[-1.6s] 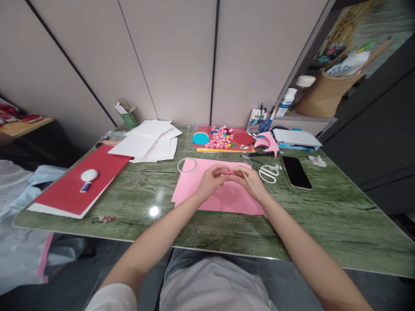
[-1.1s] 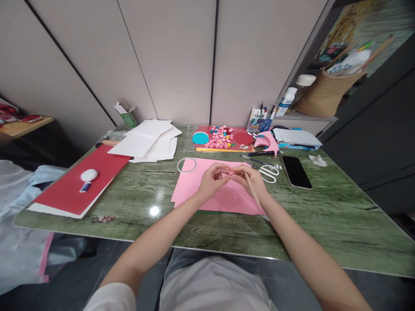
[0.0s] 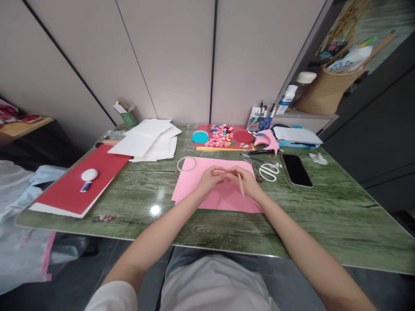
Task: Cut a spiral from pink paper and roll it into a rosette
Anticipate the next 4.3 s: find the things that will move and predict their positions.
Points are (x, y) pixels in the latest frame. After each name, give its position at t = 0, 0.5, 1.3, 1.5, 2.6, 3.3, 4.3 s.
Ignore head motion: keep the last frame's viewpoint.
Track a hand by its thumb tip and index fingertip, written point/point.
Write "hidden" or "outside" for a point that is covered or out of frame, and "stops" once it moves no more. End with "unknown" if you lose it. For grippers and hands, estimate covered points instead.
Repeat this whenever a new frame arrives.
wooden stick: (241, 185) (240, 185) (242, 180) (242, 180) (240, 181) (237, 185) (233, 181)

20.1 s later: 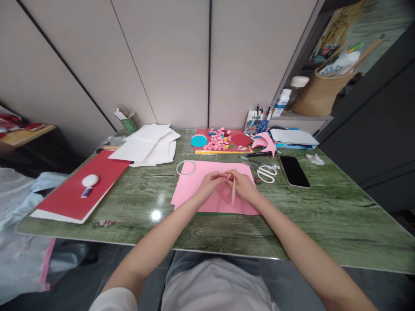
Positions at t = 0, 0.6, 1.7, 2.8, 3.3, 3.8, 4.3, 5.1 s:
wooden stick: (233, 191) (234, 193) (233, 192) (240, 182) (239, 191) (237, 191) (242, 183) (238, 190)
left hand: (225, 180)/(228, 177) (227, 180)/(227, 174) (227, 181)/(230, 177) (222, 175)/(227, 173) (224, 176)/(227, 172) (224, 177)/(226, 172) (224, 171)/(224, 169) (203, 136)/(202, 134)
right hand: (227, 181)/(224, 175) (227, 180)/(224, 178) (227, 180)/(223, 177) (228, 176)/(224, 173) (227, 178)/(225, 177) (227, 177)/(225, 177) (233, 173)/(230, 172) (230, 178)/(226, 176)

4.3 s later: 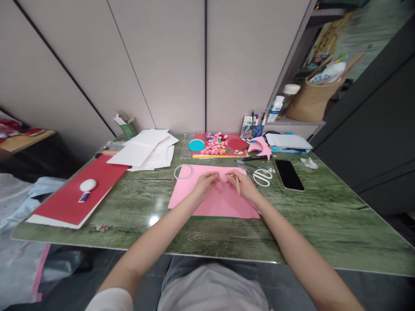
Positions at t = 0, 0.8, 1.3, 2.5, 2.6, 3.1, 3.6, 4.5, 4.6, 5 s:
wooden stick: (237, 186) (234, 193) (237, 193) (231, 170) (231, 170) hidden hidden hidden hidden hidden
pink paper circle: hidden hidden hidden (211, 175) (210, 175) (209, 171) (219, 173) (217, 168) (214, 166) (198, 158)
white-handled scissors: (257, 173) (257, 173) (257, 173) (257, 173) (256, 174) (250, 162) (245, 163) (243, 167) (236, 169) (230, 179)
left hand: (220, 174)/(220, 172) (201, 140)/(200, 138) (196, 141)/(193, 141) (204, 170)/(204, 167) (203, 170)/(203, 167) (205, 175)/(205, 165) (215, 180)/(216, 166) (214, 178)/(214, 170) (212, 176)/(211, 168) (200, 168)/(196, 160)
right hand: (229, 177)/(226, 176) (226, 181)/(222, 179) (226, 181)/(222, 180) (264, 179)/(262, 174) (264, 180)/(265, 177) (251, 172)/(251, 170) (232, 174)/(234, 173) (228, 177)/(231, 179) (227, 179)/(231, 184) (226, 184)/(234, 195)

